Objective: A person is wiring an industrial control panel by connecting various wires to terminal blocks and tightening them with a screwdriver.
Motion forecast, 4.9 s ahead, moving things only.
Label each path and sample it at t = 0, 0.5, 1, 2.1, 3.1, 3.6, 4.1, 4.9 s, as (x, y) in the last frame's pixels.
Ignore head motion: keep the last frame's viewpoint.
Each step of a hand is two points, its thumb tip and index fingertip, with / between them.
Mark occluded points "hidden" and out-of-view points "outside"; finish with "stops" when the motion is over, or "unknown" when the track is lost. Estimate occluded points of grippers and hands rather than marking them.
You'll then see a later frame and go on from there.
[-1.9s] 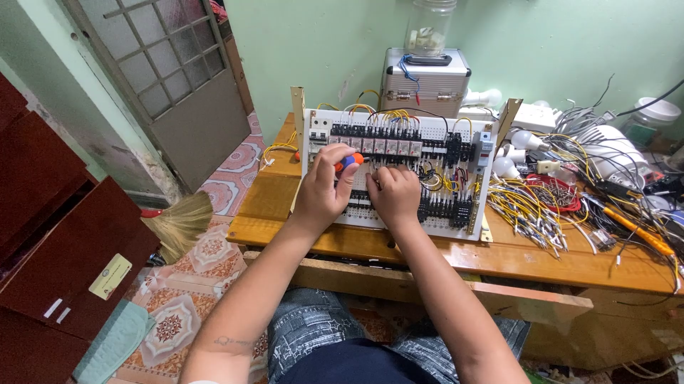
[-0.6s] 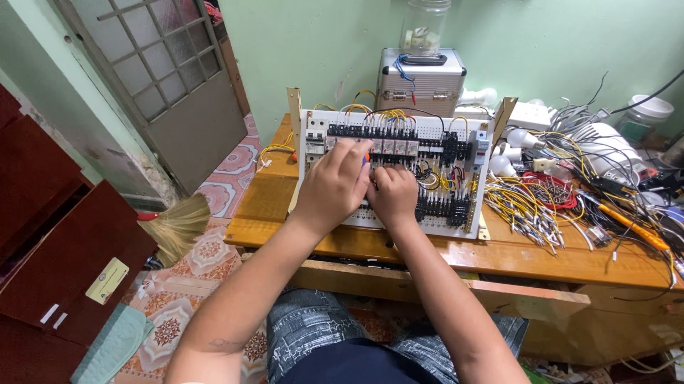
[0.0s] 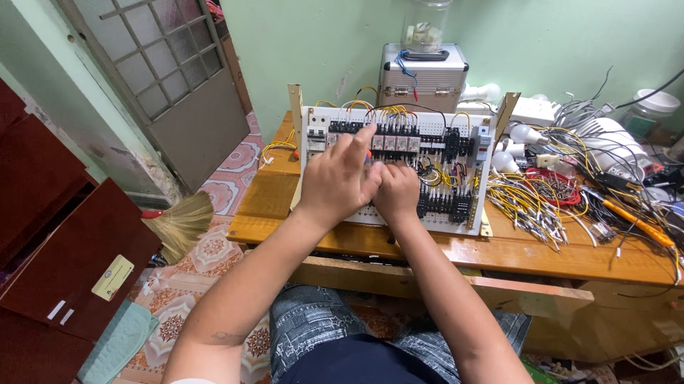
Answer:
orange and blue screwdriver: (369, 157) (338, 172) (349, 207) (366, 215) (370, 223) (373, 227) (373, 225) (369, 220)
short white wire: hidden (373, 171) (394, 170) (388, 181) (391, 178) (387, 180) (382, 174) (373, 163)
left hand: (379, 162)/(373, 129) (342, 174)/(330, 158) (353, 216)/(347, 202) (369, 235)/(377, 219) (376, 233)/(375, 201) (374, 236)/(373, 199) (383, 229)/(373, 197) (377, 229)/(369, 194)
right hand: (376, 174)/(380, 178) (370, 176)/(374, 178) (402, 163)/(406, 167) (379, 191)/(373, 177) (381, 191)/(376, 176) (379, 190)/(373, 177) (370, 189)/(363, 180) (369, 189)/(369, 169)

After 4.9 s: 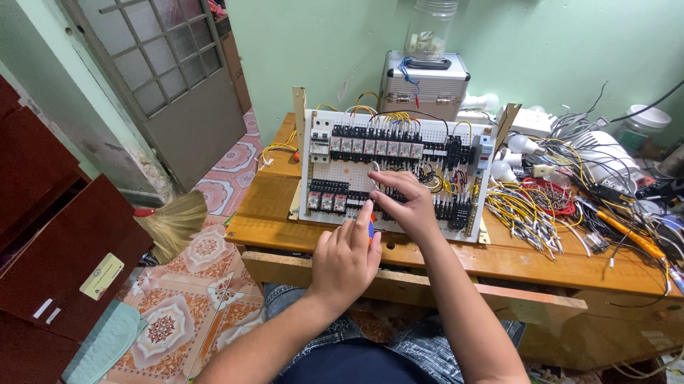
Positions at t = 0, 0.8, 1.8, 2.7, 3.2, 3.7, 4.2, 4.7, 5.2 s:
orange and blue screwdriver: (371, 227) (354, 288) hidden (351, 301) (343, 319) (326, 327) (328, 321) (348, 306) (319, 302)
short white wire: (375, 170) (393, 269) (394, 279) (403, 289) (406, 306) (380, 347) (381, 365) (410, 302) (375, 329)
left hand: (379, 236)/(372, 201) (384, 297)/(383, 262) (371, 287)/(382, 278) (359, 301)/(377, 284) (361, 328)/(374, 325) (332, 353)/(346, 354) (338, 348)/(354, 347) (367, 319)/(374, 315) (331, 310)/(340, 313)
right hand: (371, 195)/(372, 176) (405, 290)/(406, 272) (432, 282)/(409, 271) (451, 296)/(430, 284) (452, 289)/(431, 280) (432, 328)/(407, 327) (432, 363)/(419, 382) (464, 293)/(448, 288) (419, 341)/(411, 342)

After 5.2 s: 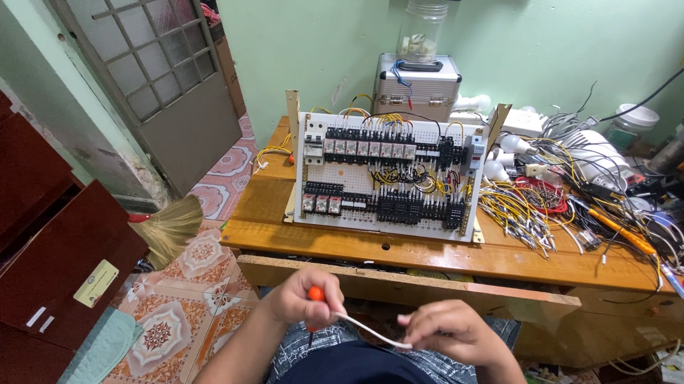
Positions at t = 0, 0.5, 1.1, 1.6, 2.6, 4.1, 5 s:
orange and blue screwdriver: (314, 306) (344, 304) (340, 277) (321, 315) (299, 313) (300, 284) (338, 197)
short white wire: (371, 332) (405, 325) (377, 317) (376, 289) (378, 330) (540, 204) hidden
left hand: (326, 314)/(336, 317) (368, 322)/(370, 319) (367, 281)/(368, 279) (351, 324)/(359, 320) (325, 323)/(322, 325) (321, 268)/(329, 258) (350, 202)/(336, 186)
right hand: (415, 342)/(407, 344) (414, 292)/(405, 285) (392, 305)/(383, 301) (398, 277)/(398, 271) (431, 332)/(431, 330) (541, 212)/(537, 211) (400, 195)/(399, 188)

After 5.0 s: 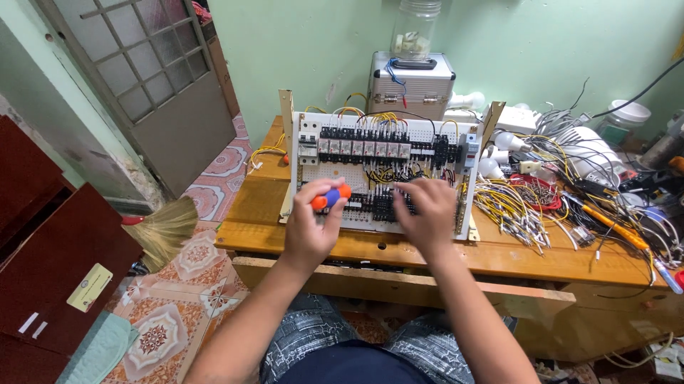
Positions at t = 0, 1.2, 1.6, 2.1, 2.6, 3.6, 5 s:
orange and blue screwdriver: (332, 196) hidden hidden hidden (362, 167) (353, 215) (368, 219)
left hand: (344, 201)/(331, 185) (367, 170)/(378, 143) (378, 171)/(372, 161) (374, 161)/(374, 134) (355, 174)/(367, 147) (354, 221)/(358, 209) (378, 234)/(378, 226)
right hand: (396, 194)/(394, 186) (370, 176)/(372, 177) (375, 180)/(376, 179) (375, 179)/(375, 178) (369, 188)/(372, 184) (405, 157)/(398, 155) (377, 186)/(377, 182)

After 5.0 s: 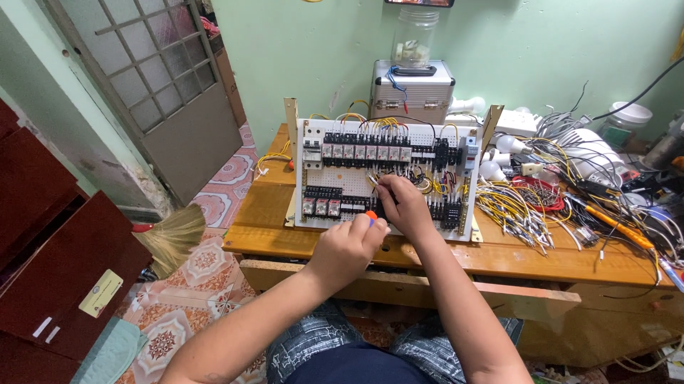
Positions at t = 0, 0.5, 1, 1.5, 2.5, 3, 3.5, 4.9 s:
orange and blue screwdriver: (370, 219) (368, 220) (370, 228) (365, 219) (344, 290) (341, 295) (329, 301) (315, 298)
black wire with white ends: (377, 186) (378, 186) (377, 185) (381, 173) (375, 307) (374, 311) (365, 307) (358, 312)
left hand: (379, 233)/(380, 225) (384, 241)/(378, 212) (373, 235)/(373, 208) (378, 238)/(374, 219) (369, 287)/(375, 272) (362, 295)/(369, 294) (352, 294)/(353, 299) (339, 293)/(340, 295)
right hand: (378, 187)/(378, 184) (378, 188)/(379, 184) (376, 186)/(377, 182) (384, 164)/(382, 163) (375, 285)/(381, 289) (381, 317)/(372, 322) (365, 321)/(370, 312) (363, 326)/(361, 317)

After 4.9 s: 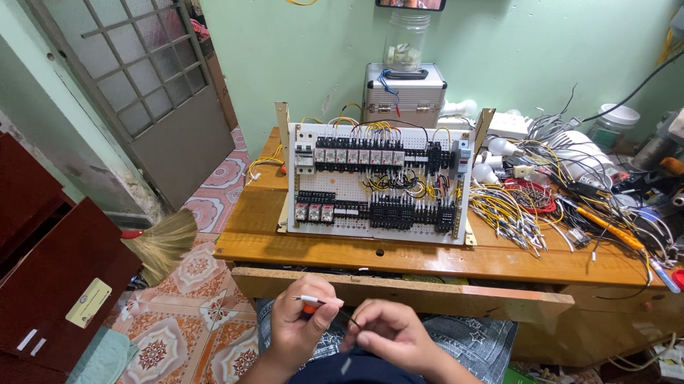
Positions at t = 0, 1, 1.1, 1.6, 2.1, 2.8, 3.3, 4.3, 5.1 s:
orange and blue screwdriver: (309, 310) (300, 309) (303, 314) (306, 313) (304, 312) (297, 320) (299, 296) (315, 268) (342, 183)
black wire with white ends: (354, 323) (324, 312) (334, 307) (345, 299) (347, 306) (355, 314) (518, 216) (513, 186) hidden
left hand: (334, 305)/(335, 307) (313, 284)/(314, 299) (316, 291)/(314, 308) (317, 290)/(322, 302) (323, 299)/(316, 318) (320, 310)/(322, 315) (311, 279)/(314, 281) (330, 271)/(321, 251) (355, 184)/(342, 180)
right hand: (359, 338)/(356, 329) (350, 333)/(342, 325) (360, 320)/(353, 312) (369, 294)/(369, 292) (367, 303)/(370, 303) (388, 318)/(397, 319) (523, 219)/(528, 218) (516, 180)/(523, 176) (368, 183)/(369, 182)

